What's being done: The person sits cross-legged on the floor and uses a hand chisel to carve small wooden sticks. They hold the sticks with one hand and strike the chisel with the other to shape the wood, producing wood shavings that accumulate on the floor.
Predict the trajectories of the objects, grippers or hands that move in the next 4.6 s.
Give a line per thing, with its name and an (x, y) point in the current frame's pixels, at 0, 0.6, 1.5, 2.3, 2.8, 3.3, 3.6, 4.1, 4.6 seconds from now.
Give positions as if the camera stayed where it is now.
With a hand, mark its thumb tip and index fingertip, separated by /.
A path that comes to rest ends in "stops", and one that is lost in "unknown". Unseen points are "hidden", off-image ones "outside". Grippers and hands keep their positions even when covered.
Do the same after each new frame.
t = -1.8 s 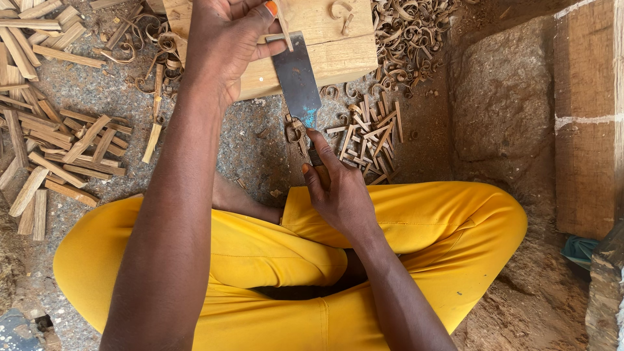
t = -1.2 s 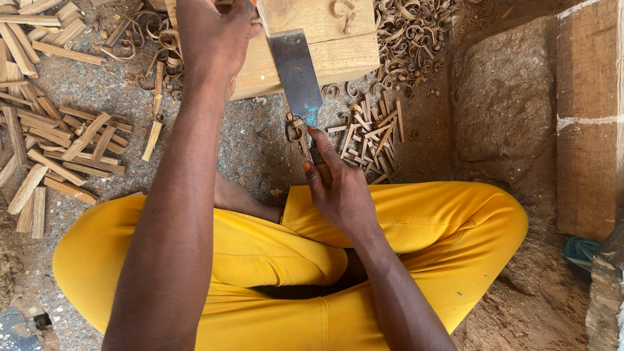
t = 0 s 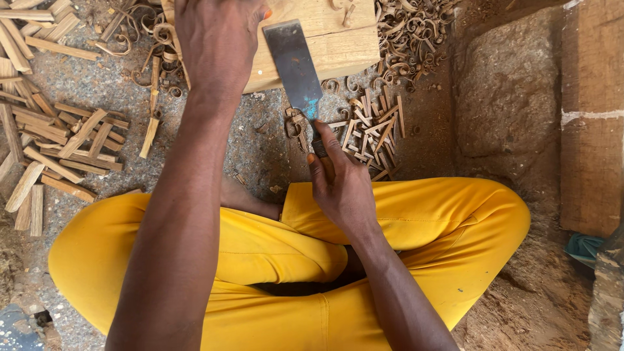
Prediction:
wide chisel with wooden handle: (309, 105) (306, 98) (309, 93) (288, 41) (313, 105) (306, 97) stops
left hand: (259, 13)/(252, 4) (249, 21)/(252, 6) (258, 36)/(263, 9) (260, 34)/(265, 5) unknown
right hand: (312, 159)/(321, 120) (310, 151)/(316, 117) (315, 140)/(318, 115) (293, 101)/(296, 70) (317, 158)/(325, 128) (311, 147)/(319, 117) (309, 147)/(317, 118) (310, 146)/(317, 116) (306, 139)/(307, 110)

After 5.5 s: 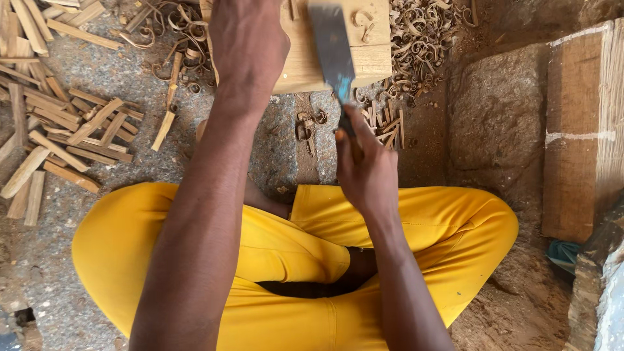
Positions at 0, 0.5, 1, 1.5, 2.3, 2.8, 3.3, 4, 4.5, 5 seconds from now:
wide chisel with wooden handle: (341, 86) (334, 93) (327, 92) (326, 58) (344, 115) (354, 115) (347, 104) stops
right hand: (342, 130)/(346, 104) (335, 142)/(341, 115) (329, 137)/(333, 111) (321, 120)/(327, 95) (340, 160)/(352, 132) (366, 150)/(360, 123) (343, 148)/(351, 122) (340, 149)/(349, 122) stops

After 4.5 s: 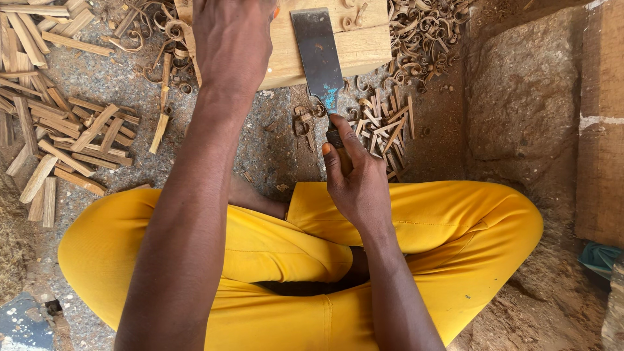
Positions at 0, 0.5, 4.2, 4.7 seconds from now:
left hand: (253, 15)/outside (263, 11)/outside outside (389, 75)/(392, 69)
right hand: (326, 146)/(335, 116) (326, 145)/(337, 115) (314, 153)/(329, 113) (316, 154)/(331, 118)

